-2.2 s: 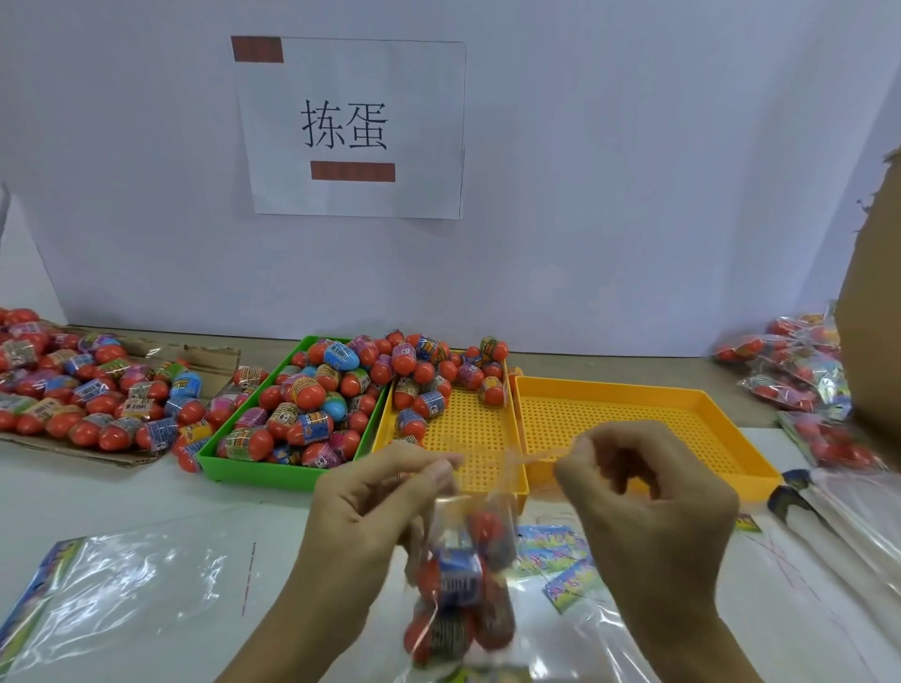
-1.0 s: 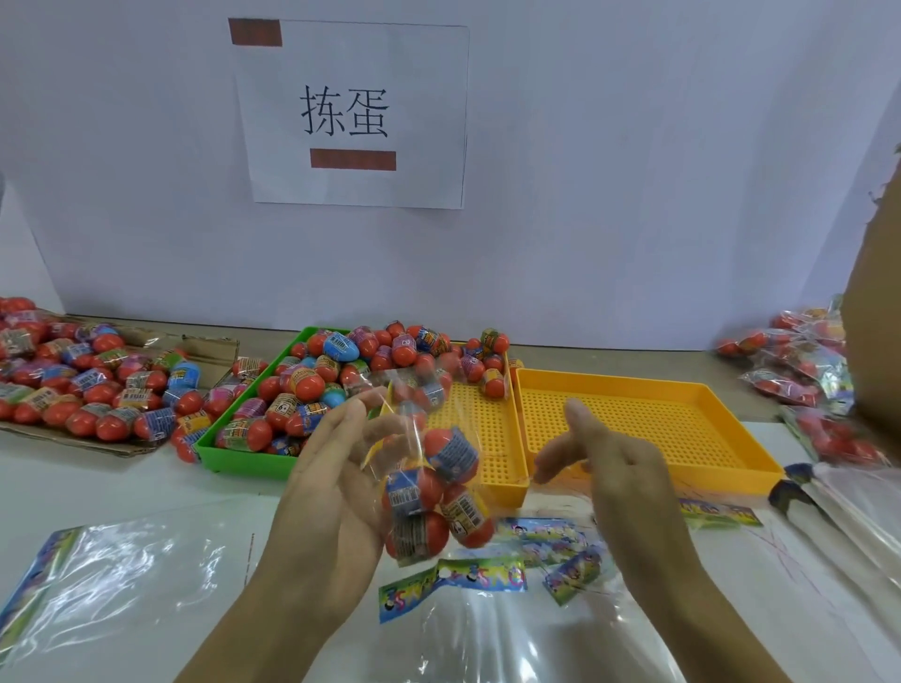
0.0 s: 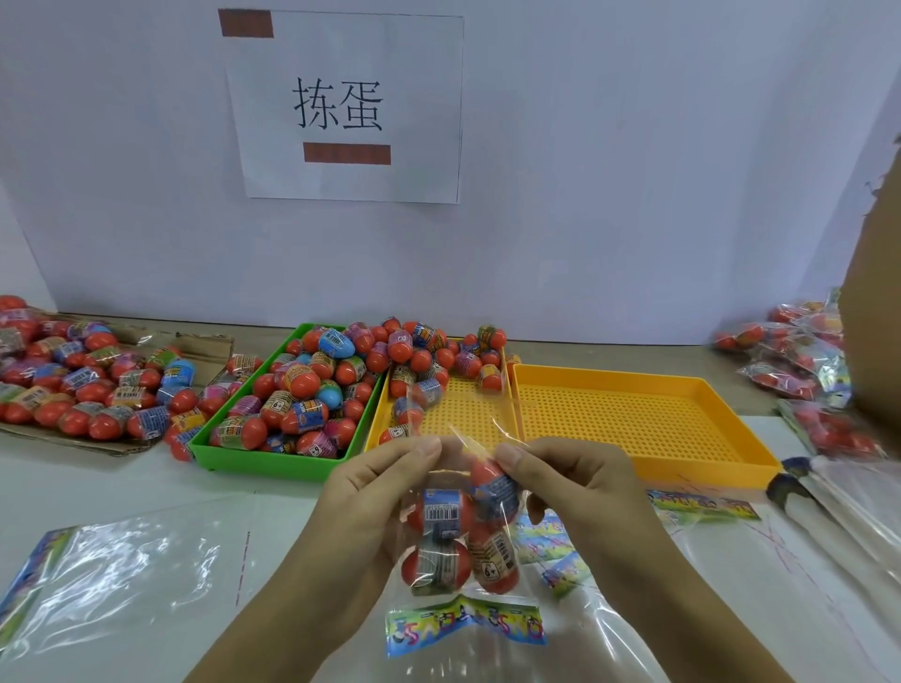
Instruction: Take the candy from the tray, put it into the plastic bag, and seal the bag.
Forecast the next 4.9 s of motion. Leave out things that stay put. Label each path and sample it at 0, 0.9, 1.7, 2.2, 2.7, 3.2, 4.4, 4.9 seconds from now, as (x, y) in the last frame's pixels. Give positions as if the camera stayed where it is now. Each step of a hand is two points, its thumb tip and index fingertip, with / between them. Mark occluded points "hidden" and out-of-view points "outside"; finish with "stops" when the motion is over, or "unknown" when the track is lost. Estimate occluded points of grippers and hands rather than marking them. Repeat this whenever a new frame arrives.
clear bag of four candy eggs: (462, 532) (475, 519) (487, 528) (480, 531) (478, 540) (474, 549) (484, 477) (550, 434)
left hand: (435, 451)/(468, 449) (394, 446)/(409, 453) (438, 475)/(459, 446) (425, 468)/(452, 431) unknown
right hand: (501, 452)/(484, 479) (544, 456)/(537, 429) (532, 437)/(499, 414) (540, 460)/(517, 437) (549, 457)/(521, 458) (565, 468)/(507, 474) (522, 425)/(490, 408) (549, 445)/(538, 398)

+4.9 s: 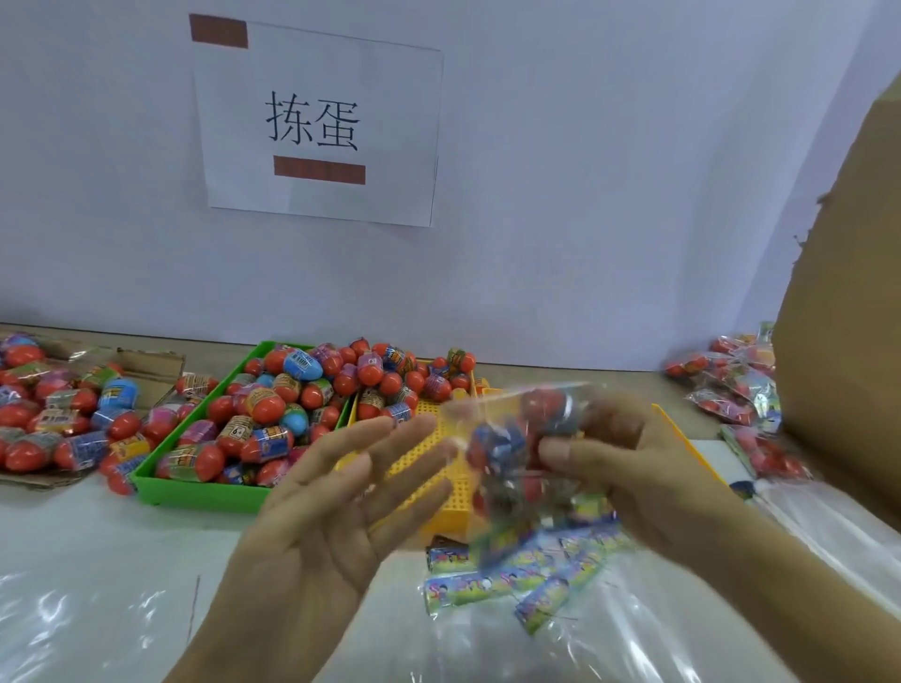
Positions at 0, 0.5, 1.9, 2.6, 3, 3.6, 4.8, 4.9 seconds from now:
clear plastic bag with colorful header: (496, 634) (496, 634) (418, 501) (441, 595) (452, 568) (449, 568) (416, 593) (412, 596)
right hand: (531, 478)/(521, 431) (674, 339)/(677, 282) (457, 505)/(454, 530) (463, 497)/(472, 552) (488, 528)/(477, 572) (484, 510)/(472, 536) (436, 546)/(486, 573) (438, 552)/(482, 578)

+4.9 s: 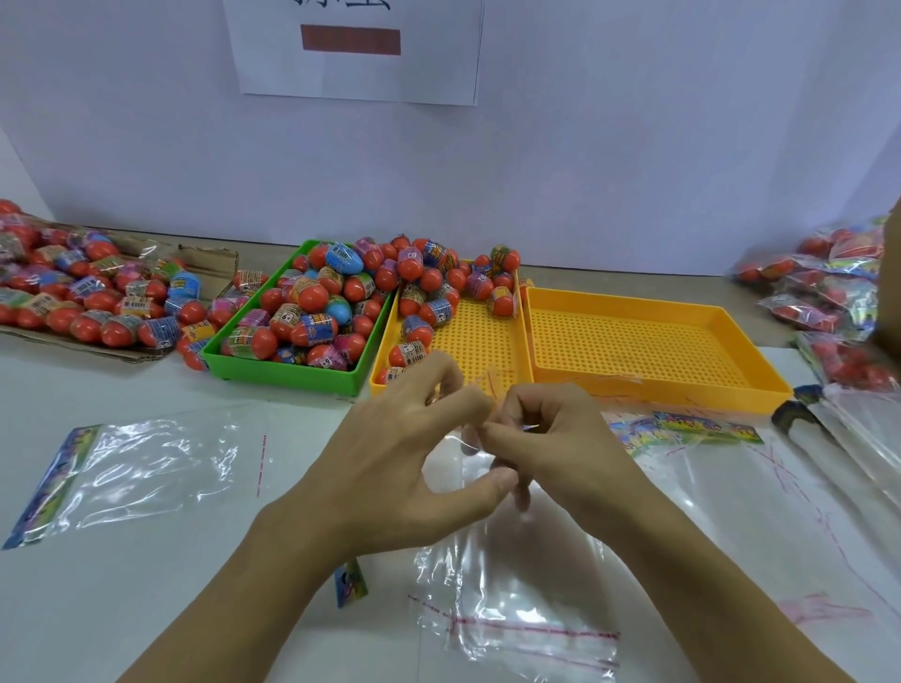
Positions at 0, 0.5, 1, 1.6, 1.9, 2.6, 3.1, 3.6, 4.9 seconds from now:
clear plastic bag with colorful header: (448, 462) (429, 447) (374, 392) (376, 396) (380, 409) (366, 401) (371, 407) (333, 391) (356, 401)
red candy egg with dark blue wrapper: (418, 331) (418, 331) (427, 321) (439, 306) (407, 343) (366, 399) (371, 405) (341, 405) (363, 400)
red candy egg with olive wrapper: (407, 355) (407, 355) (407, 355) (407, 355) (402, 356) (388, 358) (374, 361) (317, 369) hidden
red candy egg with orange wrapper: (393, 375) (393, 375) (393, 375) (393, 375) (393, 375) hidden hidden hidden (352, 362)
left hand: (518, 472)/(487, 434) (492, 468)/(443, 410) (429, 405)/(360, 355) (423, 408)/(369, 366) (435, 406)/(384, 363) (410, 400)/(359, 350) (418, 401)/(370, 349) (378, 365)/(306, 344) (426, 378)/(340, 318)
right hand: (472, 427)/(513, 449) (457, 418)/(487, 425) (434, 331)/(415, 310) (435, 310)/(441, 289) (415, 361)/(374, 322) (411, 301)/(425, 286) (374, 339)/(369, 328) (385, 369)/(383, 357) (369, 309)/(398, 251)

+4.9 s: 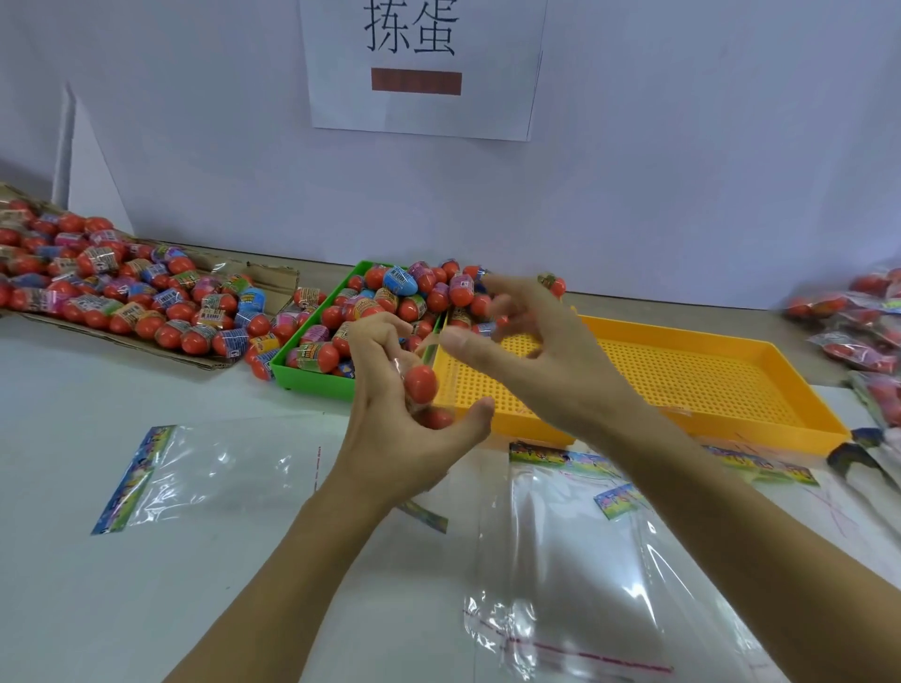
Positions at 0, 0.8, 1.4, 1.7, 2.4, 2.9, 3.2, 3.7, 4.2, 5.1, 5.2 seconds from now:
clear plastic bag with colorful header: (425, 420) (492, 442) (511, 422) (511, 425) (500, 434) (478, 440) (475, 459) (480, 456) (465, 434) stops
red candy egg with dark blue wrapper: (435, 420) (501, 480) (522, 467) (525, 464) (496, 466) (471, 475) (470, 494) (474, 493) hidden hidden hidden
red candy egg with olive wrapper: hidden (496, 439) (495, 437) (474, 462) hidden hidden hidden hidden hidden hidden hidden
red candy egg with orange wrapper: (418, 382) (497, 393) (478, 389) (482, 400) hidden hidden hidden hidden (453, 424) (466, 428) (467, 429)
red candy egg with bright blue wrapper: (480, 335) (480, 335) (480, 335) (480, 335) (480, 335) (480, 335) (480, 335) (480, 335) (482, 344) (487, 363) (494, 367)
left hand: (490, 401)/(414, 342) (489, 374)/(481, 365) (518, 413)/(501, 379) (526, 439)/(516, 400) (495, 380)/(505, 310) (464, 377)/(469, 355) (472, 385)/(479, 371) (483, 396)/(472, 391) (508, 427)/(462, 390) (507, 417)/(461, 369) (509, 419)/(464, 371)
right hand: (442, 335)/(463, 281) (543, 375)/(555, 332) (566, 364)/(581, 323) (572, 362)/(585, 324) (532, 371)/(543, 339) (503, 372)/(520, 337) (501, 361)/(511, 337) (504, 380)/(500, 384) (488, 337)/(475, 303) (498, 365)/(478, 343) (499, 360)/(473, 348)

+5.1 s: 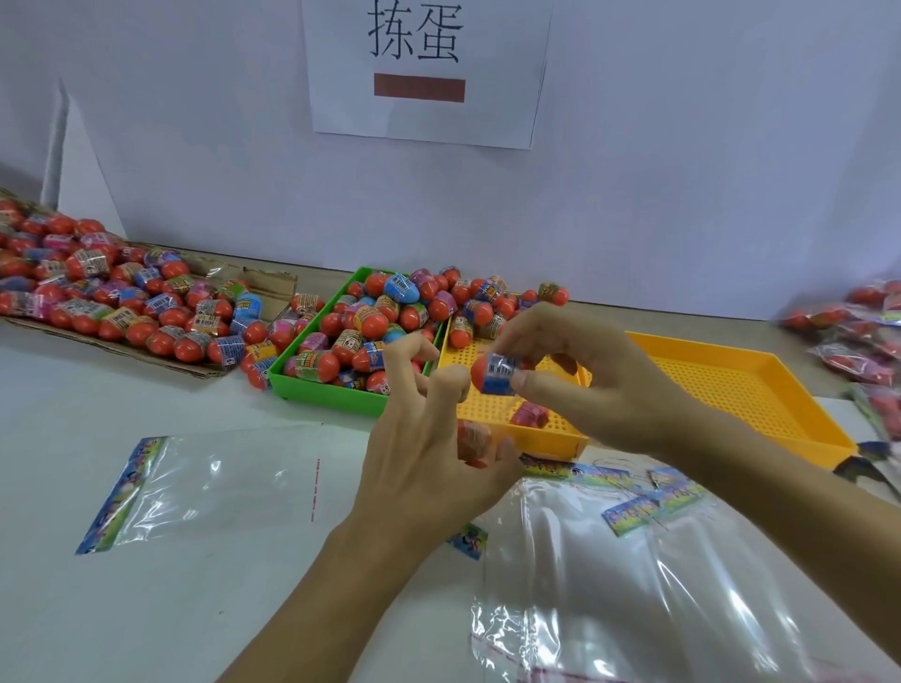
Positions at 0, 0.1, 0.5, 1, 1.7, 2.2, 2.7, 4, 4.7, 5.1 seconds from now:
clear plastic bag with colorful header: (476, 448) (479, 448) (483, 445) (483, 434) (530, 462) (527, 437) (523, 440) (525, 454) (502, 541) (505, 552)
red candy egg with dark blue wrapper: hidden hidden hidden hidden (549, 499) (553, 476) (568, 477) (557, 495) (529, 581) (530, 589)
red candy egg with olive wrapper: hidden hidden hidden hidden (500, 483) (502, 476) (515, 496) (505, 494) (480, 564) (481, 574)
red candy egg with orange wrapper: (473, 441) (475, 442) (475, 446) (473, 444) (530, 462) (525, 449) (532, 447) (547, 442) (547, 530) (550, 540)
red candy egg with bright blue wrapper: (497, 375) (503, 379) (487, 405) (488, 392) (509, 409) (493, 411) (487, 414) (485, 439) (493, 509) (499, 522)
left hand: (516, 430)/(469, 380) (518, 432)/(472, 382) (525, 434)/(470, 378) (540, 432)/(459, 382) (515, 403)/(525, 378) (519, 386)/(506, 373) (553, 477)/(530, 402) (476, 372)/(507, 366) (533, 427)/(576, 434) (542, 440)/(580, 449)
right hand: (508, 376)/(487, 353) (508, 371)/(481, 358) (498, 346)/(470, 396) (469, 417)/(475, 380) (548, 394)/(547, 400) (526, 416)/(526, 419) (553, 397)/(536, 398) (569, 392)/(555, 417) (549, 412)/(553, 403) (570, 410)/(580, 423)

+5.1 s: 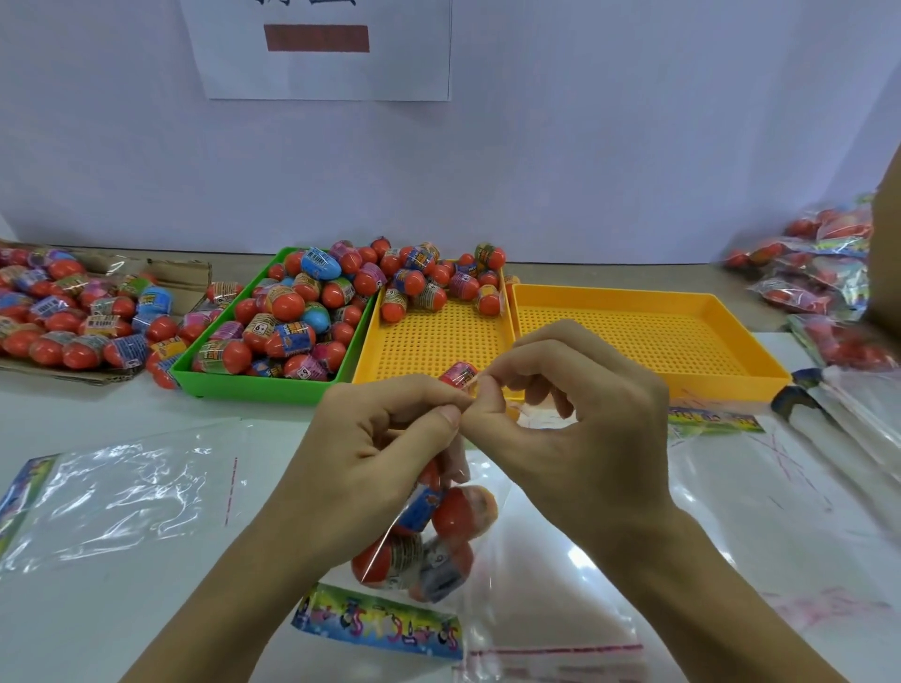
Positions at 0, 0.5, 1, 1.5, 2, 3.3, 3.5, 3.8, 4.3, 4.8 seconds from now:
clear plastic bag with colorful header: (415, 532) (403, 511) (411, 524) (405, 481) (364, 402) (442, 418) (459, 410) (450, 422) (456, 409) (461, 439)
red candy egg with dark blue wrapper: (442, 569) (431, 548) (427, 557) (438, 521) (402, 435) (473, 460) (496, 445) (482, 460) (488, 445) (494, 461)
red candy egg with olive wrapper: (387, 560) (376, 545) (375, 560) (379, 523) (343, 454) (418, 470) (445, 460) (430, 470) (436, 454) (441, 469)
red candy egg with orange wrapper: (465, 513) (449, 493) (450, 503) (444, 465) (382, 383) (457, 408) (473, 401) (467, 415) (470, 398) (475, 411)
red candy egg with bright blue wrapper: (418, 500) (402, 486) (415, 507) (390, 460) (320, 396) (398, 416) (421, 414) (417, 422) (419, 406) (425, 418)
left hand: (452, 407)/(490, 412) (433, 390)/(482, 369) (454, 413)/(497, 399) (410, 369)/(433, 345) (288, 313)/(312, 286) (372, 338)/(403, 318) (386, 343)/(414, 317) (390, 350)/(418, 334) (434, 343)/(422, 324) (423, 376)/(442, 358)
right hand: (479, 370)/(494, 384) (468, 375)/(484, 361) (470, 389)/(478, 393) (572, 324)/(575, 333) (587, 332)/(580, 336) (483, 359)/(470, 362) (507, 343)/(495, 359) (474, 354)/(474, 364) (500, 353)/(495, 357) (484, 369)/(462, 357)

